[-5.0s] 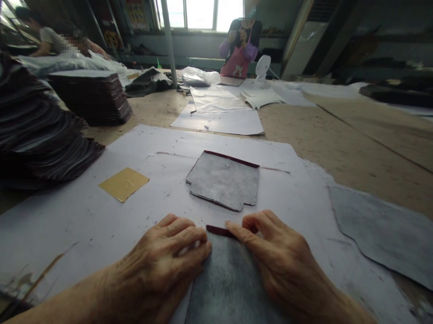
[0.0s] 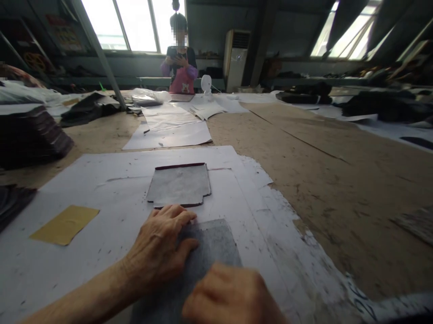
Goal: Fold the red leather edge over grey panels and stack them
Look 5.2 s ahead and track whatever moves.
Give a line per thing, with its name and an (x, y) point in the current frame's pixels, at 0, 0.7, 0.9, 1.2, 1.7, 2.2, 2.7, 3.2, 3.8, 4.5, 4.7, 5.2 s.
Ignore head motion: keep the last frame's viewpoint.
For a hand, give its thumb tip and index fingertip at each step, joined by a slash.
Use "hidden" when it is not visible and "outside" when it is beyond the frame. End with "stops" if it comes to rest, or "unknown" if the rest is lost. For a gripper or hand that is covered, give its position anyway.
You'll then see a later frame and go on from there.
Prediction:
large grey panel with red edge: (200, 270) (198, 275) (197, 275) (196, 272) (198, 268) (201, 268) (200, 269) (189, 276) (177, 274) (161, 267) (162, 265) (153, 263)
left hand: (190, 235)/(198, 220) (189, 232)/(206, 233) (184, 236)/(207, 231) (183, 236)/(207, 231) (184, 234)/(206, 230) (183, 235)/(205, 233) (184, 234)/(207, 233) (184, 232)/(203, 228) (169, 234)/(184, 237) (147, 235)/(166, 229) (150, 239)/(167, 232) (121, 266)/(147, 245)
right hand: (183, 315)/(196, 323) (221, 225)/(211, 225) (223, 233)/(212, 228) (227, 232)/(215, 228) (230, 236)/(219, 233) (239, 227)/(228, 220) (254, 218)/(235, 218) (212, 238)/(199, 235) (205, 240)/(191, 227) (186, 238)/(170, 227) (181, 236)/(170, 228) (174, 236)/(157, 227)

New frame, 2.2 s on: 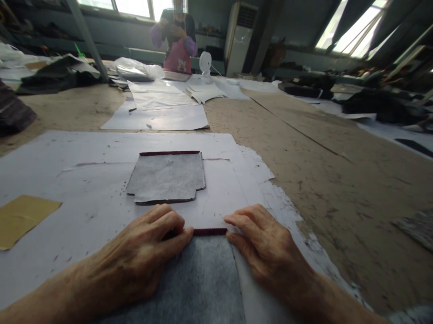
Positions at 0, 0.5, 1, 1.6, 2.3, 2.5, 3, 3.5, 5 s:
large grey panel with red edge: (189, 283) (189, 288) (174, 295) (157, 292) (135, 285) (136, 281) (123, 279) (122, 281) (153, 299)
left hand: (169, 240)/(197, 238) (170, 239)/(200, 238) (170, 237)/(194, 232) (150, 239)/(170, 242) (120, 241)/(146, 233) (124, 245)/(147, 236) (77, 286)/(118, 256) (83, 293)/(122, 257) (78, 292)/(120, 263)
right hand: (238, 230)/(225, 222) (257, 220)/(234, 220) (206, 244)/(189, 238) (197, 248)/(180, 230) (172, 245)/(153, 229) (165, 242)/(152, 230) (157, 241)/(136, 229) (157, 238)/(128, 228) (174, 233)/(170, 236)

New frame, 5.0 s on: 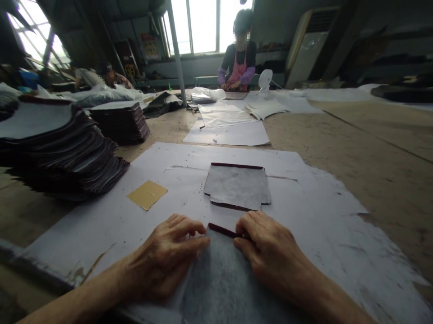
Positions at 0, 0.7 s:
large grey panel with red edge: (233, 283) (221, 297)
left hand: (188, 252)/(212, 244) (189, 247)/(201, 232)
right hand: (243, 238)/(241, 238) (244, 278)/(226, 280)

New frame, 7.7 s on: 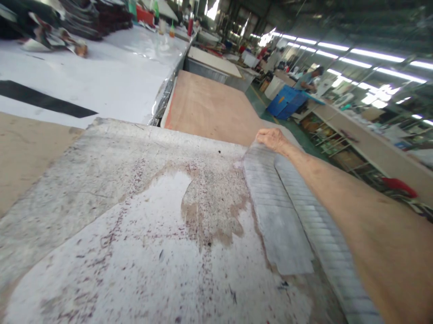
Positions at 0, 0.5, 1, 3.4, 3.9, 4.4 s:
fanned bunch of grey panels: (288, 212) (285, 210) (291, 217) (305, 230) outside hidden
right hand: (253, 139)/(254, 137) (257, 138)/(259, 138) (273, 149)/(270, 148) (285, 187)/(287, 180) unknown

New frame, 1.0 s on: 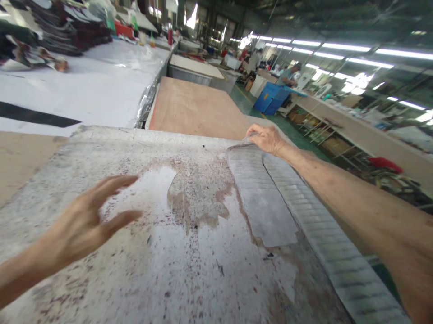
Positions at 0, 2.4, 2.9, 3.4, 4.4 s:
fanned bunch of grey panels: (272, 196) (286, 206) outside hidden hidden
right hand: (249, 136)/(247, 136) (264, 170)/(265, 163) unknown

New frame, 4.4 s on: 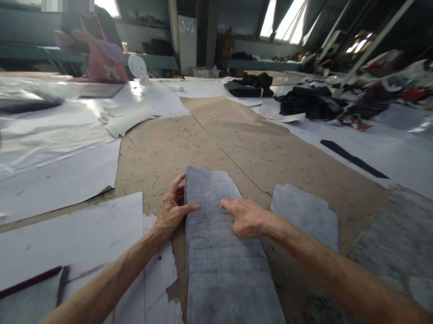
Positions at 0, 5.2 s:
fanned bunch of grey panels: (223, 257) (224, 323)

